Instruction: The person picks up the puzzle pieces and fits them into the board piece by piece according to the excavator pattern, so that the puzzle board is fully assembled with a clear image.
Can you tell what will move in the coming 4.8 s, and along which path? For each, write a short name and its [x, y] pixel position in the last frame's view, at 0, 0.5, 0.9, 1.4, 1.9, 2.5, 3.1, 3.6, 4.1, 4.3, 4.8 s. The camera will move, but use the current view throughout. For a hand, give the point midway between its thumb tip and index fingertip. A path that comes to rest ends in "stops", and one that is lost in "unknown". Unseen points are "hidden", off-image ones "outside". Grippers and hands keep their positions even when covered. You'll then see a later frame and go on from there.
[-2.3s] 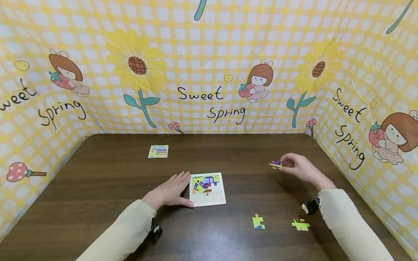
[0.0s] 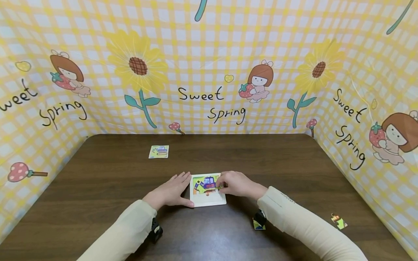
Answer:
green puzzle piece with blue patch: [259, 225] [259, 225] [259, 225] [259, 225] [259, 225] [259, 223] [258, 221] [244, 199] [215, 192] [204, 194] [199, 197]
right hand: [211, 190] [211, 190] [210, 190] [211, 189] [233, 202] [256, 221] [255, 221] [241, 199] [212, 192] [204, 193] [199, 197]

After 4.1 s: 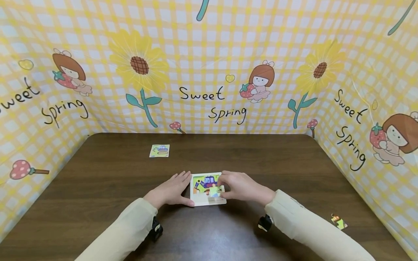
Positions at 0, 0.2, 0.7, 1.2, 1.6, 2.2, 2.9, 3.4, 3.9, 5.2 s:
green puzzle piece with blue patch: [215, 191] [205, 193] [200, 197] stops
green puzzle piece with side tabs: [298, 225] [298, 225] [298, 225] [298, 225] [298, 225] [298, 225] [298, 225] [298, 225] [302, 226] [271, 203]
right hand: [213, 191] [205, 193] [199, 196] [196, 196] [195, 196] [195, 197] [209, 189] [253, 191] [289, 215] [266, 203]

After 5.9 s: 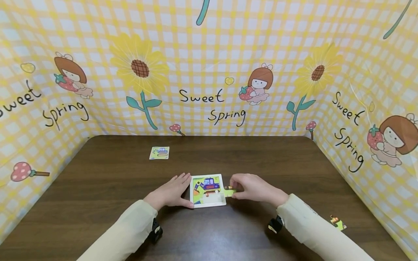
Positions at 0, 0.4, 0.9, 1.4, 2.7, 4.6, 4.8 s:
green puzzle piece with side tabs: [229, 192] [211, 196] stops
green and orange corner puzzle piece: [338, 223] [338, 223] [338, 223] [338, 223] hidden [322, 209] [298, 196]
right hand: [225, 192] [210, 196] [205, 198] [204, 200] [276, 189] [312, 206] [290, 195]

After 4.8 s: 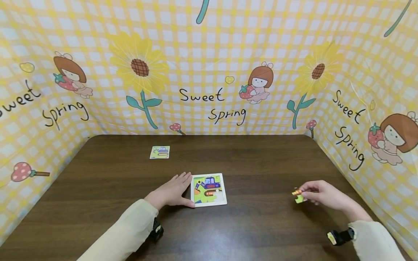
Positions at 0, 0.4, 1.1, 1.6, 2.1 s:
green and orange corner puzzle piece: [299, 195] [256, 190] [221, 194] [218, 195] hidden
right hand: [291, 194] [250, 187] [215, 192] [214, 192] unknown

